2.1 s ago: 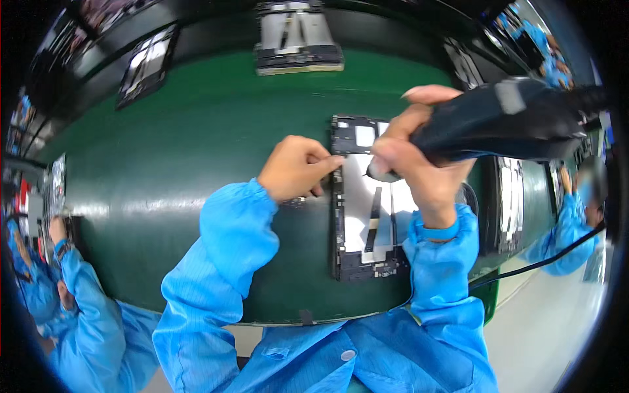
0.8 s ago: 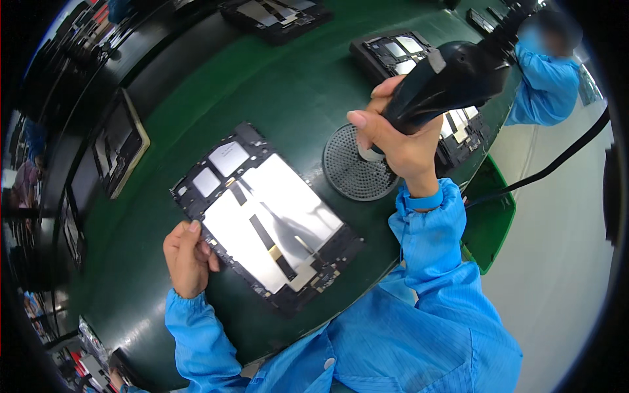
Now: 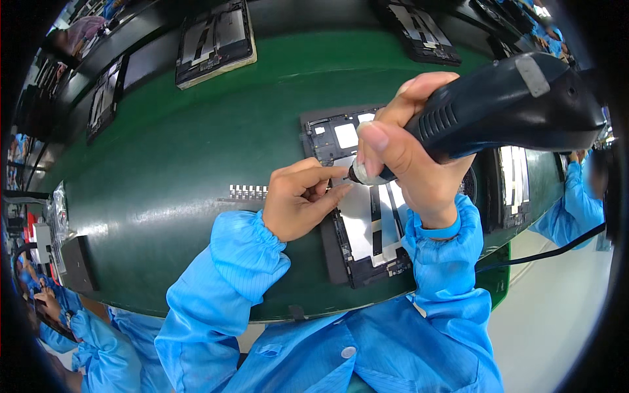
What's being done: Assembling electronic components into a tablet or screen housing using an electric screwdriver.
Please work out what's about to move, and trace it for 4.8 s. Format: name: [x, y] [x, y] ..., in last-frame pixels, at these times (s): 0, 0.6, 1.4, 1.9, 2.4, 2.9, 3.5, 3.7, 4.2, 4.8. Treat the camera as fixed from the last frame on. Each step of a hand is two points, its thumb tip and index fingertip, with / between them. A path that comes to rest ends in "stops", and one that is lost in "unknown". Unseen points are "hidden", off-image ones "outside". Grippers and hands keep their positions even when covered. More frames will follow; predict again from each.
black electric screwdriver: [477, 113] [481, 125] [480, 129] [465, 102] [474, 107] [476, 116] [489, 179] [460, 179] [397, 150] [428, 158]
tablet housing on dark foam pad: [364, 201] [364, 201] [364, 201] [377, 203] [397, 206] [397, 203] [305, 52] [276, 27] [245, 35] [245, 35]
tablet housing on cream foam pad: [214, 41] [214, 41] [214, 41] [214, 41] [214, 41] [214, 41] [214, 41] [214, 41] [163, 60] [230, 63]
left hand: [342, 190]/[343, 173] [347, 190]/[344, 180] [348, 189]/[349, 177] [382, 283]/[378, 256] [399, 291]/[398, 262] [406, 294]/[418, 273] [294, 115]/[296, 95] [243, 94]/[246, 72] [142, 113]/[147, 85] [128, 132]/[120, 107]
right hand: [367, 133]/[405, 81] [364, 146]/[407, 97] [369, 145]/[412, 96] [344, 142]/[367, 102] [371, 141]/[392, 103] [354, 152]/[381, 113] [502, 215]/[435, 153] [474, 207]/[409, 162] [376, 182]/[371, 147] [370, 180]/[388, 144]

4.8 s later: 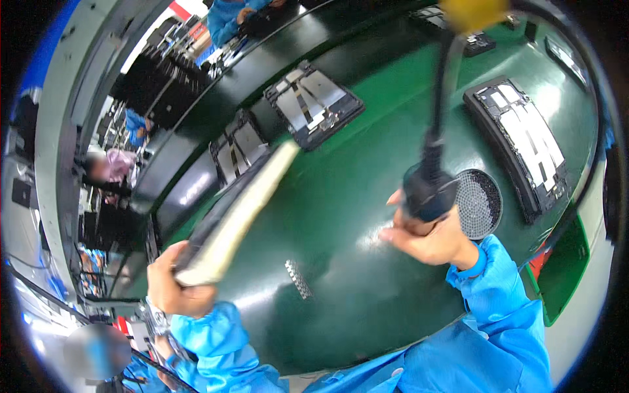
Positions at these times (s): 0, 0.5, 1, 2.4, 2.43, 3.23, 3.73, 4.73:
black electric screwdriver: [429, 195] [521, 157] [513, 163] [536, 120] [534, 122] [506, 97] [549, 128] [399, 158]
tablet housing on cream foam pad: [234, 216] [392, 236] [391, 220] stops
strip of small metal clips: [297, 279] [297, 279] [318, 275] [386, 231] stops
left hand: [190, 259]/[177, 245] [410, 325]/[399, 304] [295, 295]/[300, 277] [379, 243]/[373, 242] [381, 243]/[376, 242] [346, 235]/[344, 232] [314, 254]/[313, 252] [368, 223]/[368, 223]
right hand: [385, 237]/[389, 200] [524, 163]/[493, 126] [511, 169]/[466, 118] [488, 135]/[497, 117] [486, 135]/[495, 117] [460, 122]/[471, 107] [492, 133]/[506, 106] [338, 209]/[338, 173]

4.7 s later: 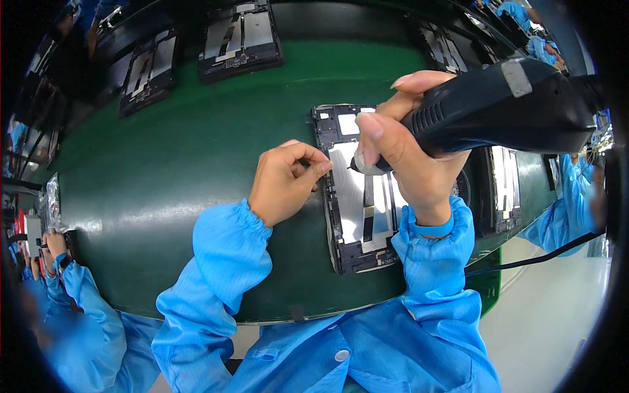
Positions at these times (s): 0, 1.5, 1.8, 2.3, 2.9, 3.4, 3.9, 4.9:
black electric screwdriver: [477, 110] [427, 109] [418, 109] [539, 158] [534, 144] [532, 140] [533, 141] [513, 107]
tablet housing on cream foam pad: [364, 189] [364, 174] [353, 179] [461, 159] [469, 163] [469, 164] [468, 165] [483, 170]
left hand: [326, 167]/[324, 167] [344, 160]/[334, 154] [338, 158]/[327, 152] [388, 147]/[375, 139] [400, 145]/[388, 138] [401, 144]/[391, 139] [401, 144]/[393, 139] [447, 234]/[450, 223]
right hand: [362, 124]/[390, 85] [345, 129]/[369, 102] [327, 134]/[350, 104] [510, 146]/[521, 138] [507, 135]/[514, 130] [504, 132]/[511, 130] [508, 132]/[514, 129] [468, 115]/[475, 103]

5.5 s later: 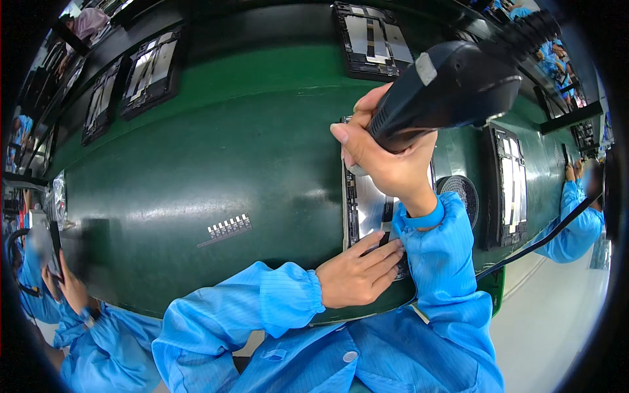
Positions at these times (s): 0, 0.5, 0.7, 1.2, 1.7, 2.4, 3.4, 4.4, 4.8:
black electric screwdriver: [432, 96] [533, 184] [514, 201] [448, 141] [509, 152] [544, 165] [565, 194] [559, 177] [550, 177]
tablet housing on cream foam pad: [383, 201] [315, 159] [257, 75] [250, 40] stops
tablet housing on dark foam pad: [152, 71] [152, 71] [152, 71] [159, 52] [138, 69] [438, 180] [500, 180] [500, 180] [474, 183]
round perforated screw tray: [456, 200] [456, 200] [456, 200] [456, 200] [456, 200] [456, 200] [490, 175] [507, 201] [529, 215]
left hand: [382, 286]/[392, 267] [328, 247]/[332, 227] [258, 139]/[259, 112] [135, 100]/[146, 70] [86, 102]/[83, 79] [386, 268]/[404, 244] [493, 188]/[510, 151] [476, 214]/[469, 191] [426, 261]/[434, 243]
right hand: [335, 132]/[357, 105] [450, 179]/[490, 145] [444, 215]/[476, 173] [431, 172]/[435, 143] [480, 175]/[486, 157] [516, 154]/[522, 152] [548, 167]/[556, 168] [535, 166]/[541, 161] [521, 166]/[530, 160]

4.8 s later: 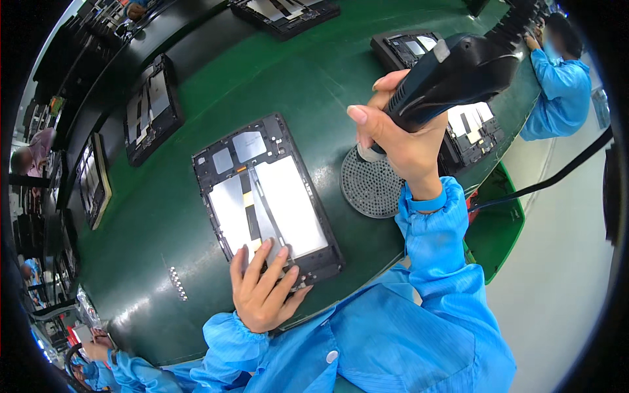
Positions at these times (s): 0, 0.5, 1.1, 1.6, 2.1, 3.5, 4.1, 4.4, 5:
black electric screwdriver: [442, 84] [432, 84] [497, 109] [505, 106] [507, 106] [327, 82] [335, 70] [340, 78] [357, 81]
tablet housing on dark foam pad: [265, 204] [311, 212] stops
strip of small metal clips: [178, 283] [178, 283] [178, 283] [240, 241] [232, 217] hidden hidden hidden hidden
left hand: [302, 289]/[290, 274] [247, 278]/[225, 261] [195, 285]/[186, 274] [208, 267]/[210, 253] [231, 262]/[218, 244] [236, 228]/[236, 219] [279, 193]/[277, 189] [289, 185]/[286, 180] [302, 175]/[305, 166]
right hand: [354, 112]/[374, 85] [351, 116]/[371, 88] [465, 98]/[470, 77] [468, 100]/[472, 79] [469, 102]/[472, 79] [239, 164]/[248, 124] [253, 151]/[259, 111] [250, 168]/[253, 124] [261, 174]/[265, 130]

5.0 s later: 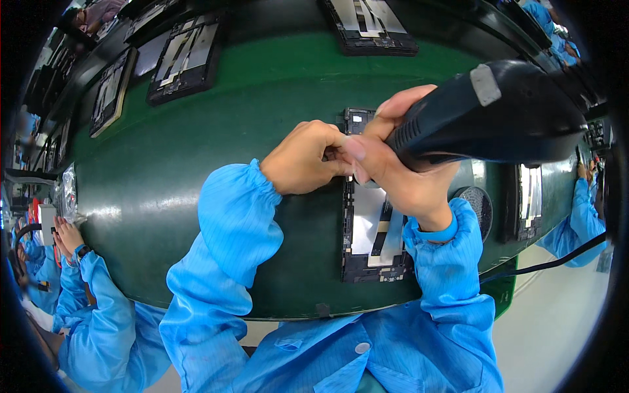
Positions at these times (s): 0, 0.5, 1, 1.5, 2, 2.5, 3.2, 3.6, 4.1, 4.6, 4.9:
black electric screwdriver: [477, 118] [484, 127] [494, 126] [512, 117] [504, 140] [496, 158] [447, 163] [401, 142] [368, 109] [353, 78] [364, 32]
tablet housing on dark foam pad: [186, 57] [186, 57] [186, 57] [186, 57] [186, 57] [186, 57] [189, 56] outside [302, 5] [309, 2] outside
tablet housing on dark foam pad: [370, 25] [370, 25] [370, 25] [370, 25] [370, 25] [370, 25] [370, 25] [370, 25] [370, 25] [422, 21] [463, 32]
left hand: [351, 164]/[359, 158] [362, 165]/[364, 160] [369, 168]/[368, 164] [383, 171]/[380, 166] [387, 169]/[380, 161] [375, 138]/[367, 131] [172, 75]/[170, 82] [266, 14]/[265, 17] [268, 19]/[251, 24] [274, 13]/[268, 23] outside
right hand: [350, 141]/[385, 107] [370, 147]/[405, 114] [402, 138]/[434, 108] [416, 137]/[447, 100] unknown

